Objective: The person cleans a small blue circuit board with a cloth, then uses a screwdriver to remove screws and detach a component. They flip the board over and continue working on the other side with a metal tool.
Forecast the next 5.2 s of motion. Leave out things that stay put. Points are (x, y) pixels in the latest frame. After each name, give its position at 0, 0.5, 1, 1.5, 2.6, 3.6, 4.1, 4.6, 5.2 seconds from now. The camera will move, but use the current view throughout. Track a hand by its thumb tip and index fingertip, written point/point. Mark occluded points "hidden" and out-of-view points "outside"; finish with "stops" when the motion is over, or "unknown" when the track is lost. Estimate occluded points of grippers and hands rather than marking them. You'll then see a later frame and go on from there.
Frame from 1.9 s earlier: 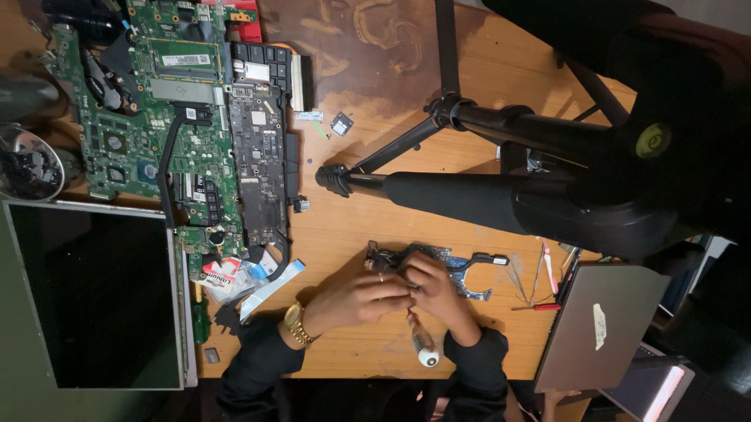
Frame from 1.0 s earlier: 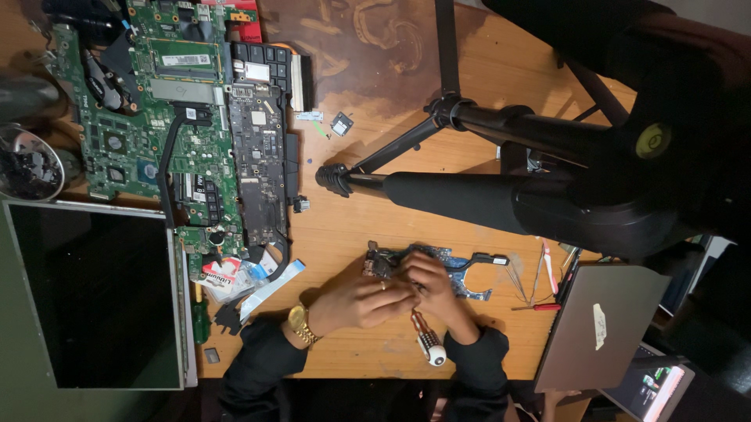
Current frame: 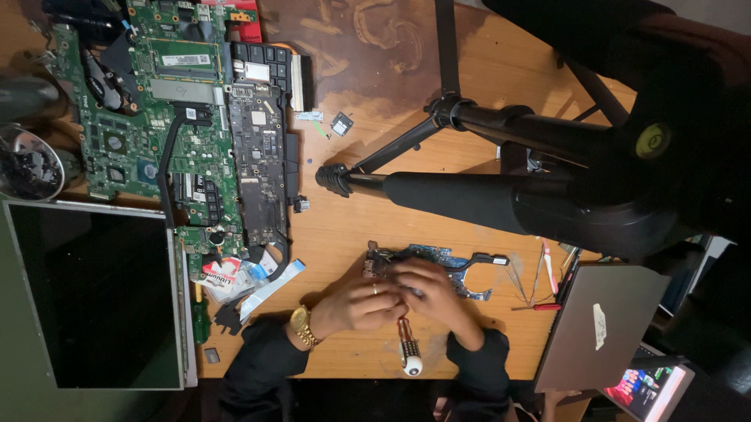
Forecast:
screwdriver with white-capped patterned handle: (408, 343) (419, 350) (416, 349) (412, 348) (423, 344) (546, 283) (526, 253) (534, 253) (534, 253)
left hand: (406, 309)/(404, 307) (406, 319)/(402, 312) (409, 314)/(399, 310) (403, 308)/(392, 308) (410, 299)/(399, 296) (406, 308)/(424, 267) (402, 284)/(412, 256) (393, 267)/(409, 250) (387, 265)/(405, 247)
right hand: (399, 288)/(395, 283) (410, 339)/(405, 330) (405, 333)/(399, 329) (400, 329)/(400, 326) (406, 317)/(400, 313) (550, 299)/(555, 299) (530, 271)/(539, 264) (546, 286)/(548, 285) (515, 291)/(524, 282)

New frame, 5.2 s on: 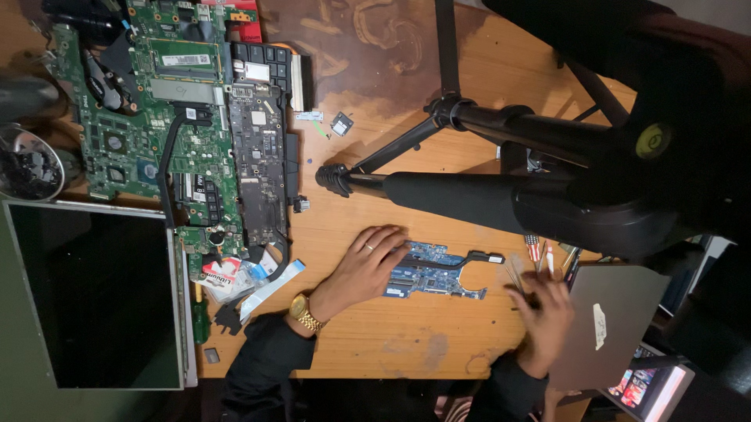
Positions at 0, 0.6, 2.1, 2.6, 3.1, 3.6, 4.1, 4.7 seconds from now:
metal tweezers: (515, 277) (538, 293) (485, 330) stops
left hand: (388, 265)/(405, 246) (389, 264)/(402, 250) (409, 299)/(421, 257) stops
right hand: (515, 290)/(524, 281) (551, 326)/(556, 314) (476, 312)/(477, 314) (474, 311)/(475, 313) (473, 305)/(483, 316) stops

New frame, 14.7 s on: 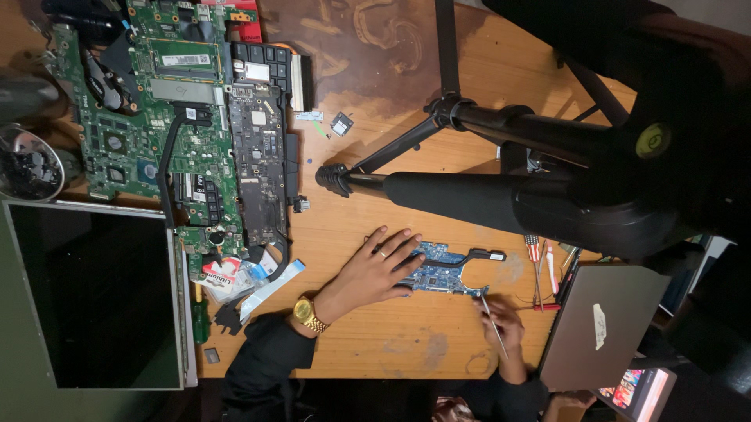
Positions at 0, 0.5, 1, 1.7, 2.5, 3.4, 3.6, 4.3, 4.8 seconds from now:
metal tweezers: (494, 326) (457, 332) (461, 327) (462, 326) (463, 326) (463, 326) (462, 328) (452, 332) (450, 328)
right hand: (479, 317)/(487, 314) (443, 310)/(455, 317) (447, 307)/(457, 312) (448, 309)/(458, 312) (449, 308)/(460, 312) (449, 310)/(461, 311) (449, 310)/(459, 313) (438, 311)/(447, 315) (434, 310)/(444, 309)

